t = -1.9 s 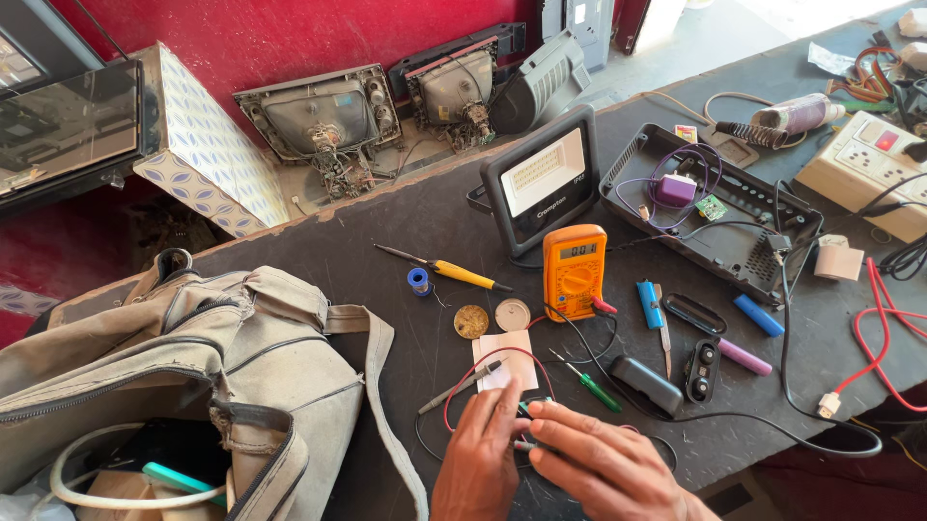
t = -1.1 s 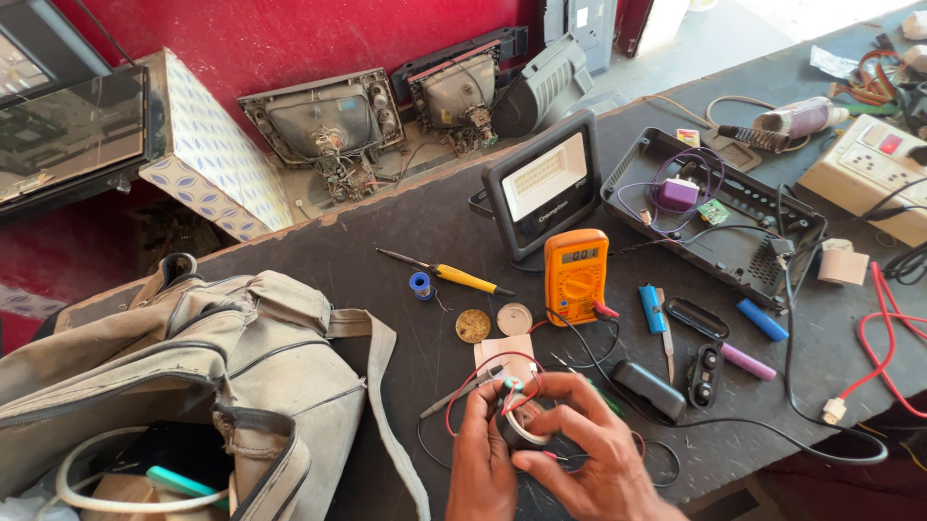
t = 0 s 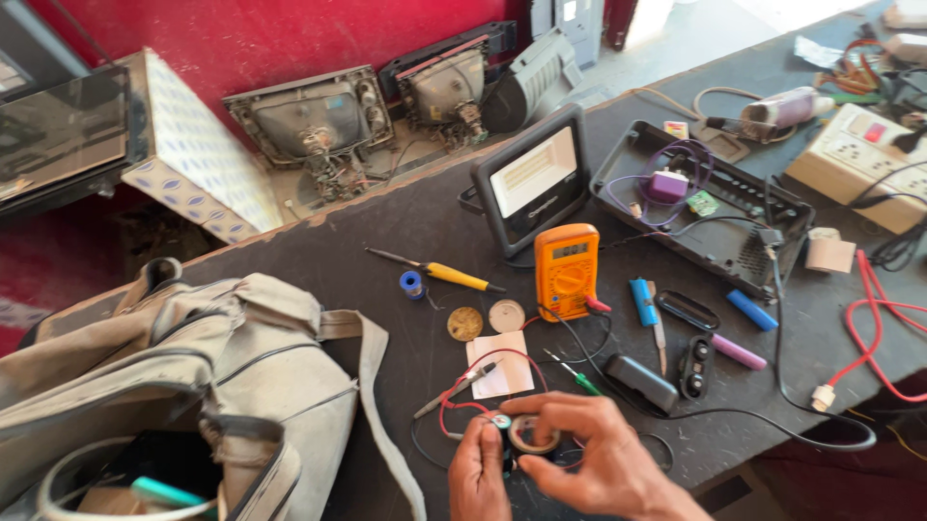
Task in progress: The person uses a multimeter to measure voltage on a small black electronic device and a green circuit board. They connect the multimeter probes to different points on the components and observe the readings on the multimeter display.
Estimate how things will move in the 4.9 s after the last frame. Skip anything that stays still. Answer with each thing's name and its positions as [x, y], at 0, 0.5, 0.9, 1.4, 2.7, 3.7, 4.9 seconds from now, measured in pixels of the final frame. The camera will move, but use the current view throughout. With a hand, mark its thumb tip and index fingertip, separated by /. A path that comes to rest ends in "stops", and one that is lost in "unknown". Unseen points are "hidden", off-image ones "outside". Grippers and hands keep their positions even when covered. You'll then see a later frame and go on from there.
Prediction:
roll of tape: [535, 433] [500, 453] [515, 471] hidden hidden hidden hidden
teal battery with black tape and wires: [503, 437] [471, 449] [481, 456] [493, 489] [491, 440] [530, 440] [522, 445]
black earbud case shell: [640, 384] [640, 384] [640, 384] [640, 384] [618, 383] [544, 447] [530, 442]
left hand: [488, 428]/[503, 423] [468, 448]/[479, 446] [482, 456]/[488, 453] [490, 467]/[498, 475] [515, 444]/[494, 415] [518, 440]/[502, 373] [518, 440]/[526, 414]
right hand: [530, 464]/[555, 448] [487, 473]/[481, 435] [500, 481]/[507, 452] outside/[557, 518] [652, 387]/[623, 362] [575, 421]/[544, 423] [577, 438]/[572, 427]

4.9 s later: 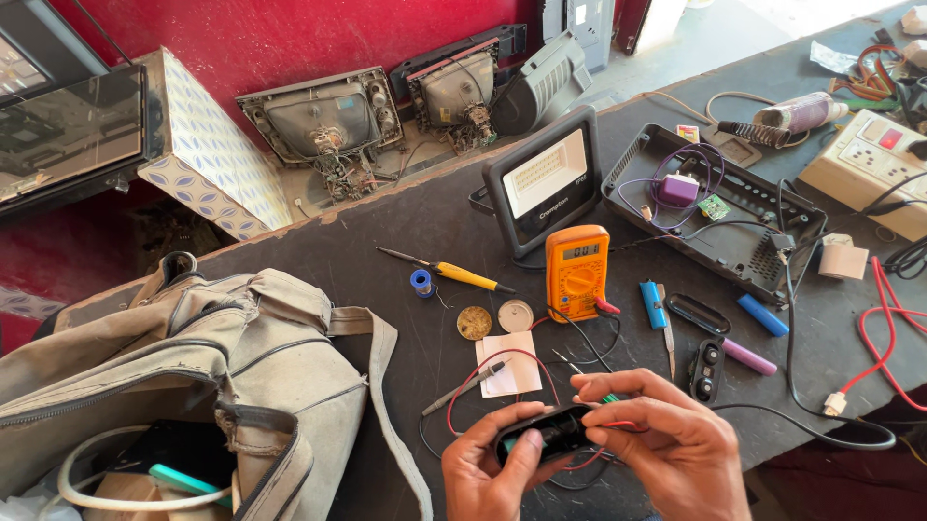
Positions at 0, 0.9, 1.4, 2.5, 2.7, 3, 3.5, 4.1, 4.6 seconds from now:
teal battery with black tape and wires: [536, 439] [534, 436] [539, 437] [522, 425] [509, 427] [499, 426] [502, 438] [520, 433] [528, 428]
black earbud case shell: [546, 434] [534, 428] [543, 425] [525, 418] [512, 420] [504, 419] [514, 428] [528, 425] [539, 419]
black earbud tray with green circuit board: [705, 370] [705, 370] [705, 370] [705, 370] [705, 370] [705, 370] [705, 370] [704, 361] [693, 349]
left hand: [531, 434]/[540, 409] [526, 457]/[531, 403] [525, 439]/[539, 398] [518, 424]/[520, 394] [502, 424]/[509, 400] [491, 426]/[498, 403] [497, 433]/[501, 416] [515, 434]/[514, 412] [518, 427]/[513, 400]
right hand: [591, 433]/[587, 421] [584, 422]/[575, 399] [567, 419]/[561, 381] [596, 415]/[590, 381] [622, 411]/[612, 388] [633, 407]/[624, 395] [617, 412]/[607, 403] [681, 376]/[723, 334] [700, 367]/[705, 319]

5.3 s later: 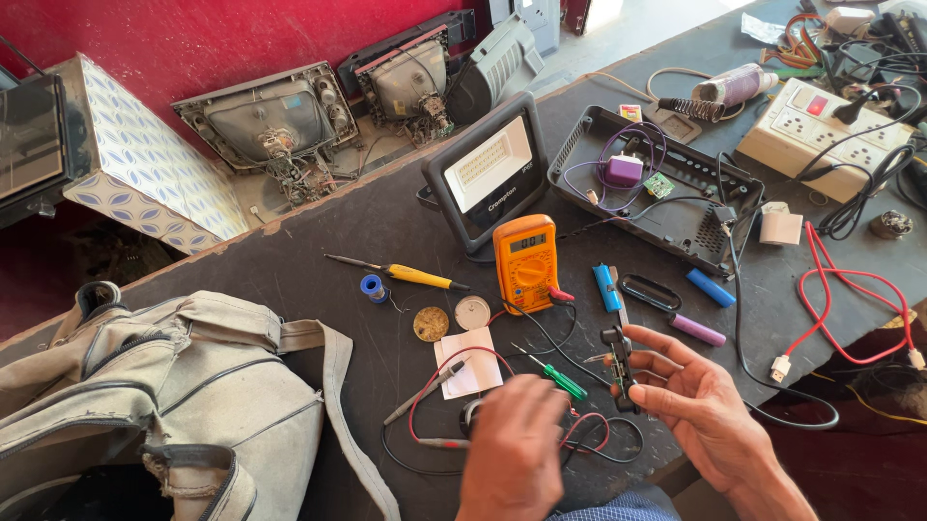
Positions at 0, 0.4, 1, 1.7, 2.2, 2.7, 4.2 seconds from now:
black earbud tray with green circuit board: [621, 368] [634, 389] [592, 403] [575, 426] [571, 423] [570, 426] [572, 414]
left hand: [552, 434]/[555, 394] [575, 433]/[581, 416] [553, 408]/[550, 409] [555, 415]/[549, 413] [554, 416]/[545, 406] [557, 420]/[550, 412] [557, 407]/[555, 415]
right hand: [635, 393]/[627, 335] [657, 414]/[625, 367] [611, 419]/[578, 373] [581, 422]/[560, 368] [574, 432]/[563, 373] [582, 425]/[558, 377] [579, 431]/[568, 371]

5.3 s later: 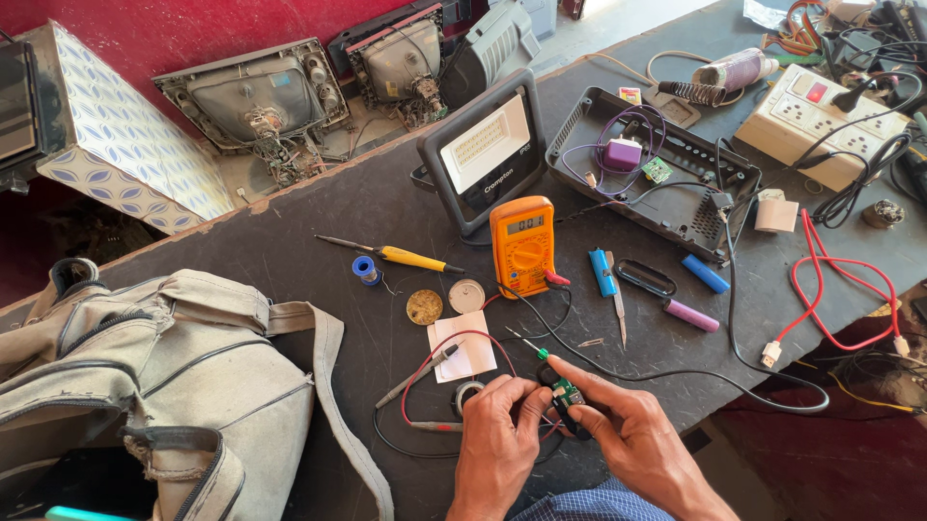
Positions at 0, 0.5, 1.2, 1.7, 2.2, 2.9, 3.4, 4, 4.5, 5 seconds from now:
black earbud tray with green circuit board: [565, 399] [557, 401] [557, 397] [564, 375] [545, 400] [535, 404] [561, 405] [566, 399] [609, 412] [595, 388]
purple charger with cable: [623, 155] [623, 155] [623, 155] [623, 155] [623, 155] [623, 155] [623, 155] [623, 155] [649, 168] [852, 95]
left hand: [549, 388]/[544, 397] [545, 386]/[539, 402] [544, 374]/[537, 350] [537, 397]/[521, 348] [550, 425]/[531, 377] [523, 416]/[516, 388] [521, 400]/[527, 384] [561, 413]/[554, 381] [618, 436]/[592, 398] [601, 408]/[576, 387]
right hand: [567, 414]/[553, 352] [563, 416]/[547, 356] [567, 394]/[551, 352] [574, 405]/[581, 344] [562, 422]/[596, 345] [556, 407]/[554, 373] [566, 408]/[562, 369] [697, 181]/[691, 154] [659, 182]/[650, 153] [876, 91]/[831, 97]

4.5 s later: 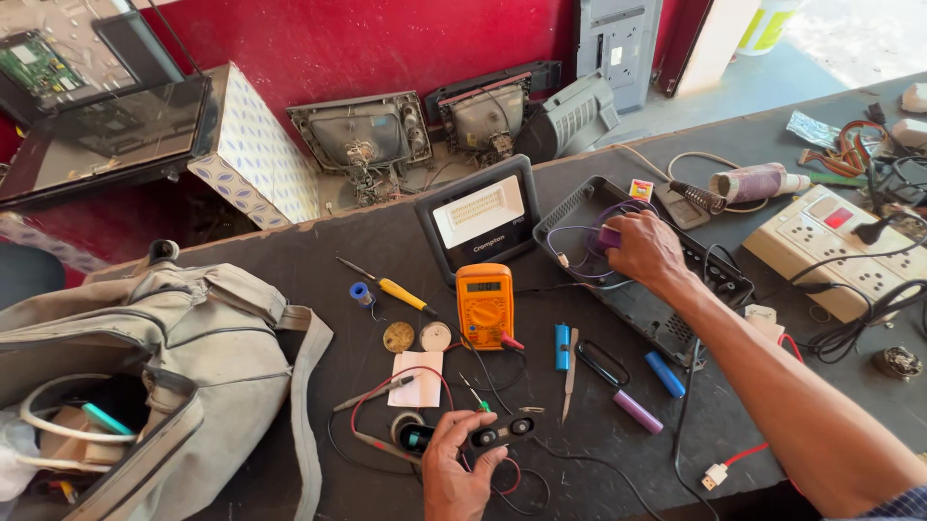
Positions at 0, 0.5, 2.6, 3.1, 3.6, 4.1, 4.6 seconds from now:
black earbud tray with green circuit board: [503, 431] [505, 412] hidden hidden hidden [488, 403] [478, 417]
purple charger with cable: [610, 237] [758, 209] outside [919, 228] [884, 227] [898, 247] [898, 247]
left hand: [504, 454]/[491, 416] [503, 430]/[491, 408] unknown
right hand: [609, 251]/[609, 225] [770, 209]/[741, 207] outside [917, 246]/[915, 210] [891, 246]/[891, 212] [699, 310]/[687, 263] [601, 300]/[597, 285]

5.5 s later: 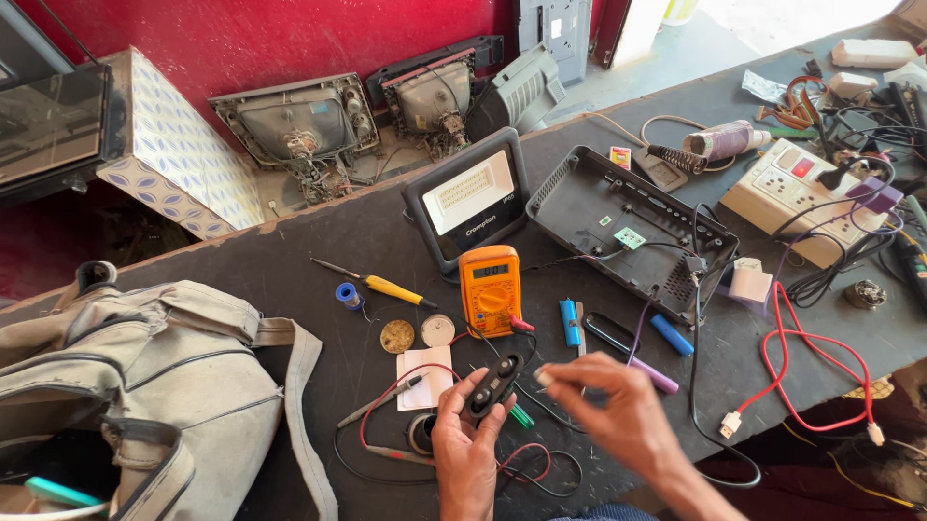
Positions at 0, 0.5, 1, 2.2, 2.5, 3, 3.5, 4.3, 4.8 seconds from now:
black earbud tray with green circuit board: [494, 385] [499, 373] [502, 375] [506, 376] [508, 379] [521, 383] stops
left hand: [502, 405]/[486, 374] [510, 394]/[491, 362] [505, 390]/[491, 363] [514, 397]/[495, 363] [517, 401]/[499, 365] [523, 402]/[514, 368] [521, 405]/[514, 369] [504, 410]/[493, 373] [481, 410]/[471, 365]
right hand: [555, 389]/[546, 369] [534, 397]/[528, 378] [534, 398]/[529, 376] [533, 401]/[530, 380] [534, 403]/[531, 382] [547, 398]/[551, 382] [544, 399]/[538, 361] stops

